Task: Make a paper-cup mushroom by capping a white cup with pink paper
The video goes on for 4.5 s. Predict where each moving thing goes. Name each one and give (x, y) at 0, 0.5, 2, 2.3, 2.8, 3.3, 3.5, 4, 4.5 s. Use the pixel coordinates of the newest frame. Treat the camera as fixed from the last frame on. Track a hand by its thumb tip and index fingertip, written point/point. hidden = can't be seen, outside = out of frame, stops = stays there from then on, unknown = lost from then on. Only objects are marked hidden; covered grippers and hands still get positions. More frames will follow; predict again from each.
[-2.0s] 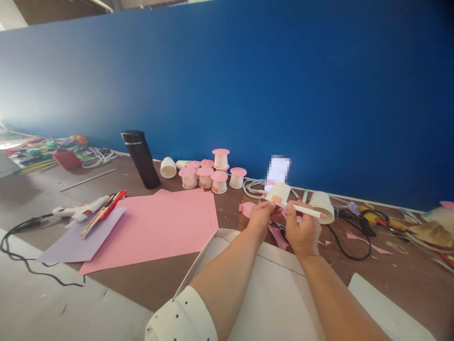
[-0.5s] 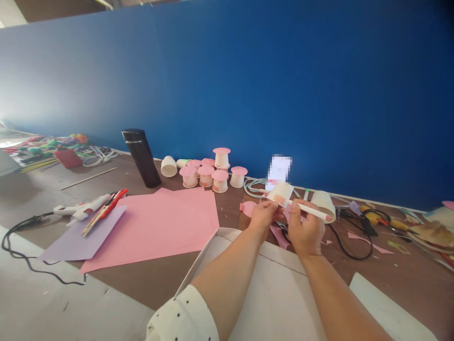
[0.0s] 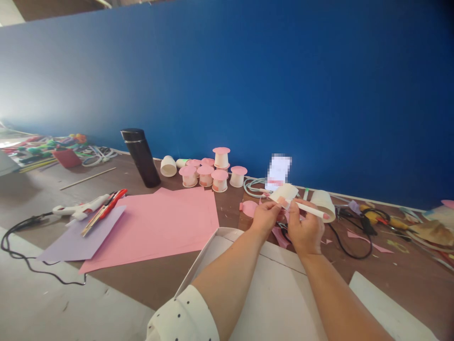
left hand: (285, 203)/(284, 209) (286, 204)/(283, 213) (285, 205)/(286, 214) (283, 206)/(285, 214) (278, 198)/(278, 201) (281, 198)/(280, 202) (283, 200)/(282, 203) (282, 199)/(281, 203) (274, 198)/(276, 200)
right hand: (294, 203)/(293, 201) (291, 203)/(290, 201) (292, 203)/(292, 201) (289, 204)/(288, 202) (297, 203)/(297, 199) (290, 204)/(289, 201) (290, 204)/(288, 200) (290, 204)/(290, 201) (303, 202)/(301, 197)

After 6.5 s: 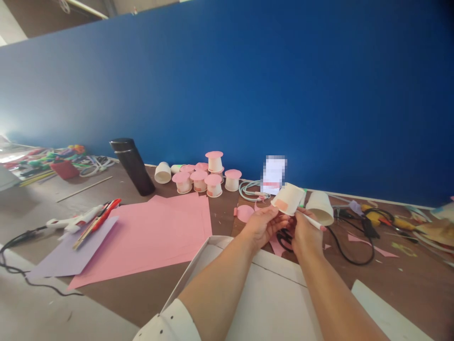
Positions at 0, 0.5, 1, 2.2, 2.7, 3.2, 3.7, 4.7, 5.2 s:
white paper cup with pink patch: (288, 199) (288, 198) (286, 198) (278, 197) (275, 197) stops
white marker with pink end: (311, 221) (312, 222) (310, 221) (309, 217) (306, 218) (308, 218) (305, 218) (301, 218) (301, 217)
left hand: (279, 207)/(283, 209) (289, 213)/(289, 211) (286, 210)/(287, 211) (279, 207)/(278, 209) (277, 205)/(276, 208) (273, 206)/(275, 206) (271, 205)/(273, 202) (278, 205)/(275, 208) (278, 204)/(276, 208)
right hand: (292, 211)/(295, 207) (291, 211)/(294, 207) (290, 211)/(292, 207) (299, 208)/(301, 203) (290, 206)/(289, 202) (289, 205)/(291, 205) (286, 207)/(287, 206) stops

